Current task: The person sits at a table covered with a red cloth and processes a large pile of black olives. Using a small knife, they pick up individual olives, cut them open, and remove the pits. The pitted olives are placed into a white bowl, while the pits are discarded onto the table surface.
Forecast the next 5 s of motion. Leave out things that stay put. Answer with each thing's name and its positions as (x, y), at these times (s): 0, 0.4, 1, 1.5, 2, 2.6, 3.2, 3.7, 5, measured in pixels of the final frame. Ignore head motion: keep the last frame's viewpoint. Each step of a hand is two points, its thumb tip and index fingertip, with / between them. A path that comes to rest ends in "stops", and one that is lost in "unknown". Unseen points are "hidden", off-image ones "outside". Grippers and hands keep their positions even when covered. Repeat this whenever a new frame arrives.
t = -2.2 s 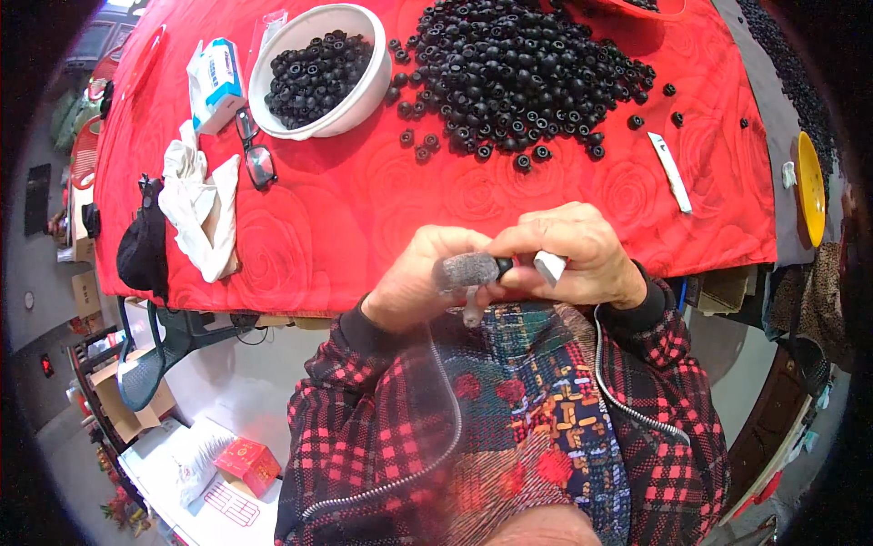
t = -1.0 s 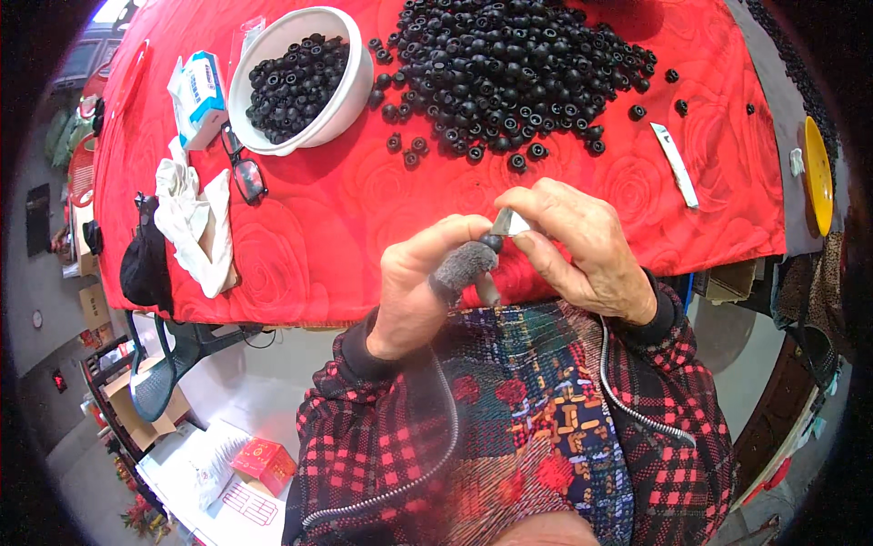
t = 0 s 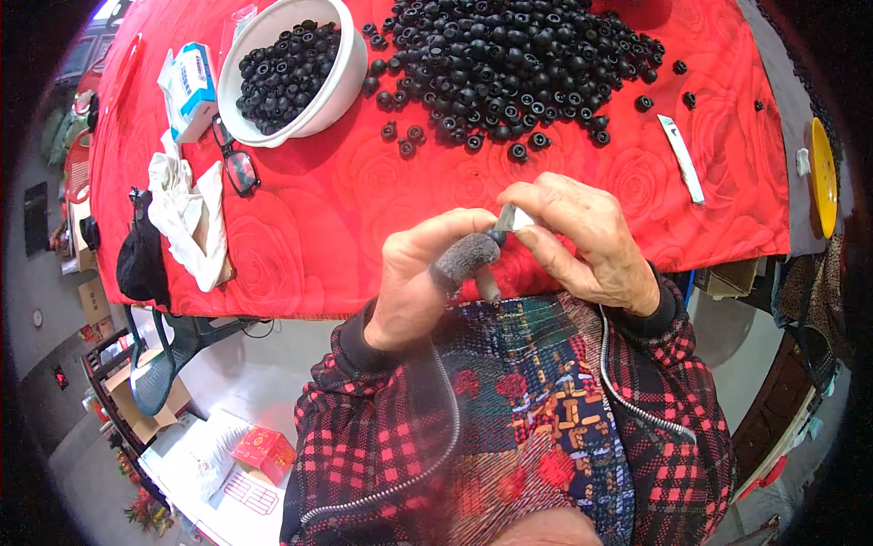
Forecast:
small white-handled knife: (514, 220) (519, 228) (508, 248) (548, 245) (539, 209) (541, 231) (531, 275) (534, 301) (518, 225)
black olive: (496, 238) (502, 241) (485, 237) (346, 170) hidden hidden hidden hidden hidden
black olive: (406, 147) (406, 147) (406, 147) (406, 147) (407, 152) (473, 224) (499, 241) (497, 255) (494, 237)
left hand: (483, 247)/(497, 223) (490, 245)/(505, 229) (470, 225)/(501, 228) (320, 172)/(340, 148) (385, 147)/(381, 134) (464, 212)/(478, 225) (492, 261)/(504, 242) (493, 256)/(510, 243) (482, 248)/(499, 225)
right hand: (523, 235)/(516, 203) (530, 252)/(517, 228) (509, 248)/(495, 212) (519, 225)/(534, 219) (525, 203)/(531, 190) (507, 240)/(501, 207) (502, 261)/(503, 231) (520, 277)/(502, 240) (515, 246)/(514, 205)

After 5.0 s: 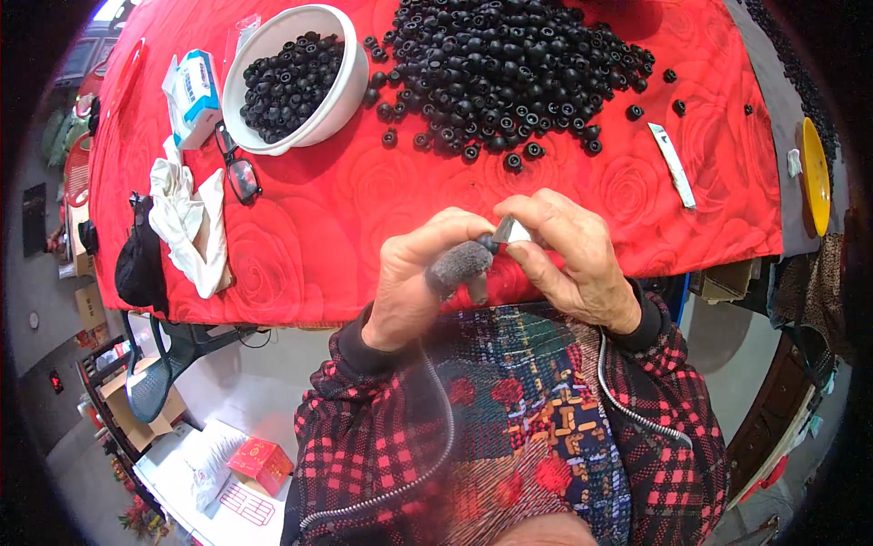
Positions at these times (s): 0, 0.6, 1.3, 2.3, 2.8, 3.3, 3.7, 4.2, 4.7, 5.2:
small white-handled knife: (511, 232) (511, 230) (508, 230) (497, 284) (531, 213) (520, 209) (518, 209) (534, 210) (518, 255) (543, 275)
black olive: (488, 244) (490, 242) (491, 243) (485, 255) (348, 177) hidden hidden hidden hidden hidden
black olive: (421, 141) (421, 141) (421, 141) (421, 141) (421, 141) (421, 141) (420, 143) (446, 181) (494, 256) (505, 274)
left hand: (477, 255)/(493, 233) (474, 251)/(495, 231) (473, 246)/(495, 234) (471, 249)/(499, 237) (328, 186)/(329, 156) (242, 106)/(230, 88) (416, 163)/(409, 140) (428, 176)/(453, 174) (490, 257)/(501, 249) (497, 277)/(504, 275)
right hand: (509, 253)/(507, 212) (509, 252)/(508, 212) (510, 246)/(506, 216) (510, 279)/(490, 239) (524, 231)/(523, 195) (518, 222)/(517, 191) (518, 222)/(519, 191) (518, 228)/(522, 192) (494, 271)/(493, 239) (502, 291)/(499, 258)

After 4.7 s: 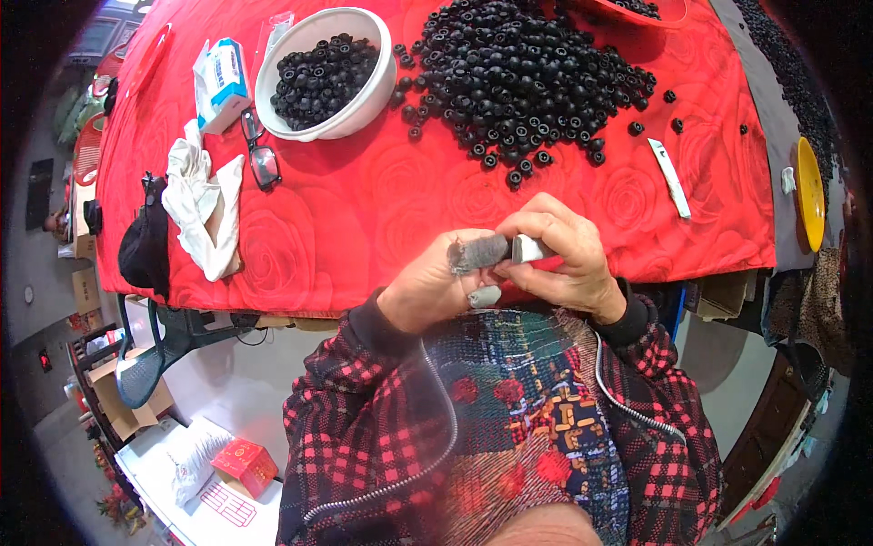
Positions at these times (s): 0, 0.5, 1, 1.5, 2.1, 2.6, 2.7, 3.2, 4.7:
small white-handled knife: (529, 250) (552, 267) (560, 278) (559, 292) (555, 235) (536, 227) (537, 227) (535, 225) (543, 242)
black olive: (507, 248) (517, 264) (512, 264) (517, 248) (511, 236) (516, 235) (517, 235) (517, 232) (501, 213)
left hand: (502, 252)/(512, 246) (508, 270)/(514, 268) (515, 278)/(516, 282) (499, 244)/(524, 243) (498, 244)/(516, 233) (499, 246)/(518, 230) (498, 244)/(519, 229) (497, 241)/(517, 225) (485, 210)/(503, 216)
right hand: (505, 264)/(507, 233) (513, 282)/(513, 249) (506, 287)/(508, 248) (515, 271)/(523, 232) (548, 257)/(543, 216) (535, 244)/(535, 211) (534, 244)/(535, 211) (533, 242)/(534, 211) (526, 260)/(528, 220)

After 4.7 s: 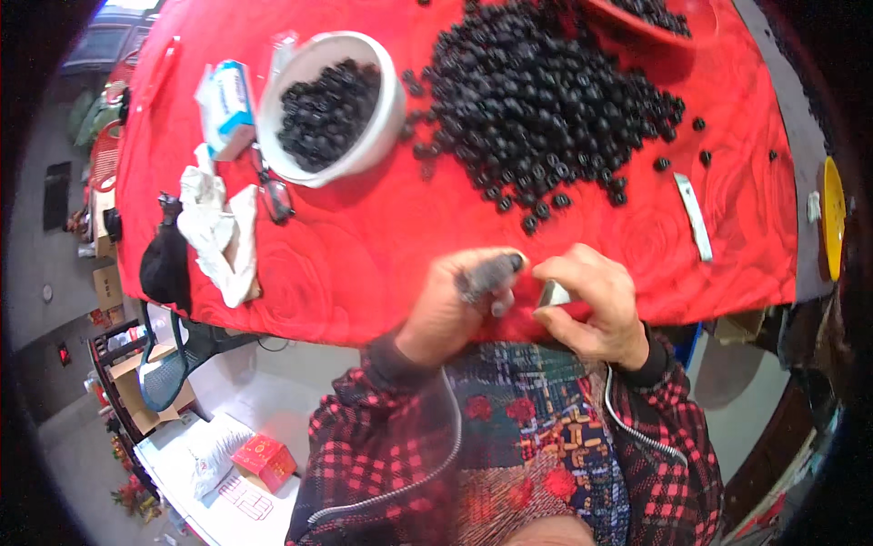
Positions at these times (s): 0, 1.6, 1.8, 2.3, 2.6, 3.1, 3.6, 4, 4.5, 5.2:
small white-handled knife: (554, 295) (563, 331) (568, 340) (541, 267) (538, 268) (537, 271) (540, 259) (538, 265) (537, 269) (560, 279)
black olive: (513, 263) (523, 281) (526, 288) (522, 283) (521, 283) (520, 286) (518, 277) (518, 280) (520, 283) (514, 274)
left hand: (497, 258)/(516, 261) (521, 294)/(535, 279) (508, 293)/(530, 279) (508, 292)/(525, 273) (506, 290)/(525, 271) (498, 285)/(522, 268) (493, 278)/(523, 264) (499, 286)/(519, 261) (497, 288)/(520, 268) (497, 277)/(519, 269)
right hand: (537, 310)/(540, 273) (526, 307)/(530, 276) (528, 316)/(539, 286) (545, 279)/(539, 247) (542, 282)/(536, 251) (540, 288)/(536, 256) (544, 271)/(538, 243) (542, 281)/(537, 252) (540, 284)/(538, 258) (546, 294)/(541, 254)

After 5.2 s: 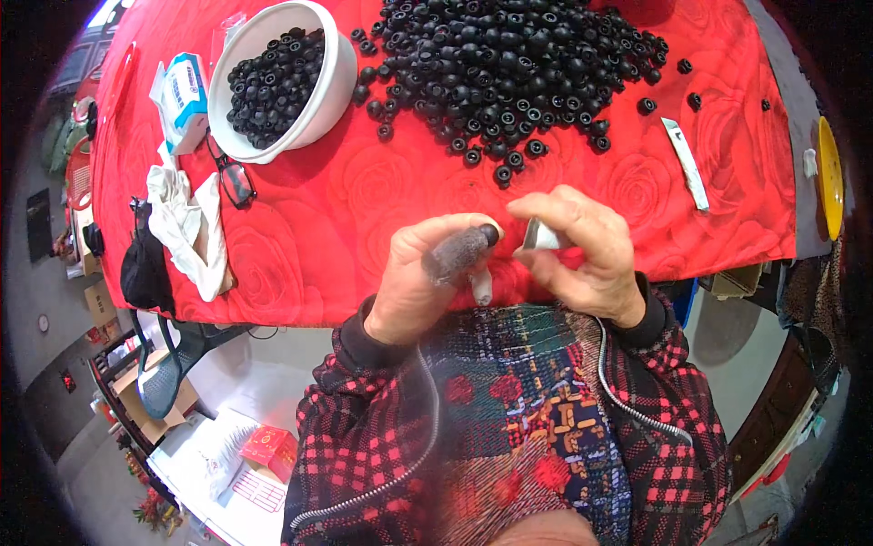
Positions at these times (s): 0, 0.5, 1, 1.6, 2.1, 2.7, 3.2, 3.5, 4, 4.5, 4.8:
small white-handled knife: (540, 236) (527, 298) (512, 234) (513, 235) (514, 233) (529, 272) (521, 281) (552, 249) (538, 229) (552, 225) (533, 244)
black olive: (488, 235) (497, 254) (495, 257) (498, 255) (501, 252) (482, 239) (494, 247) (339, 177) hidden hidden hidden
black olive: (385, 132) (385, 132) (385, 132) (385, 132) (385, 132) (385, 132) (385, 132) (385, 132) (383, 136) (460, 186) (497, 234)
left hand: (468, 240)/(493, 228) (472, 246)/(507, 239) (471, 260)/(500, 248) (477, 251)/(504, 246) (475, 249)/(505, 245) (452, 226)/(491, 234) (477, 245)/(503, 244) (322, 188)/(327, 161) (370, 143)/(363, 131) (424, 176)/(451, 165) (474, 229)/(503, 213)
right hand: (526, 254)/(516, 209) (515, 289)/(505, 258) (522, 252)/(511, 217) (522, 251)/(511, 219) (525, 250)/(511, 219) (540, 273)/(512, 228) (501, 265)/(503, 238) (520, 232)/(536, 225) (520, 218)/(529, 209) (519, 223)/(528, 200) (504, 248)/(495, 216)

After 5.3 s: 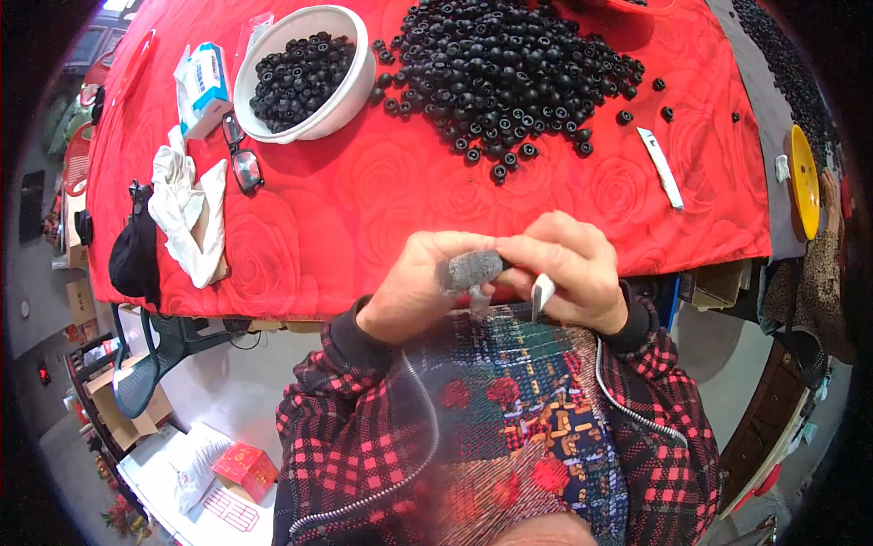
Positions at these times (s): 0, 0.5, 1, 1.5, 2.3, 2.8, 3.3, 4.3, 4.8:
small white-handled knife: (542, 293) (543, 236) (521, 236) (520, 236) (528, 296) (508, 248) (527, 229) (511, 224) (512, 219)
black olive: (502, 262) (501, 251) (505, 252) (507, 249) (475, 215) (492, 233) (489, 243) (490, 235) (494, 232)
left hand: (491, 265)/(508, 256) (485, 257)/(502, 243) (488, 258)/(507, 243) (490, 257)/(508, 243) (467, 221)/(483, 215) (478, 230)/(502, 221) (478, 251)/(494, 236) (478, 246)/(492, 231) (480, 237)/(493, 227)
right hand: (504, 280)/(505, 247) (538, 258)/(529, 211) (526, 253)/(520, 218) (526, 251)/(518, 223) (538, 292)/(520, 281) (507, 256)/(499, 213) (530, 249)/(520, 206) (516, 238)/(511, 207) (516, 233)/(511, 208)

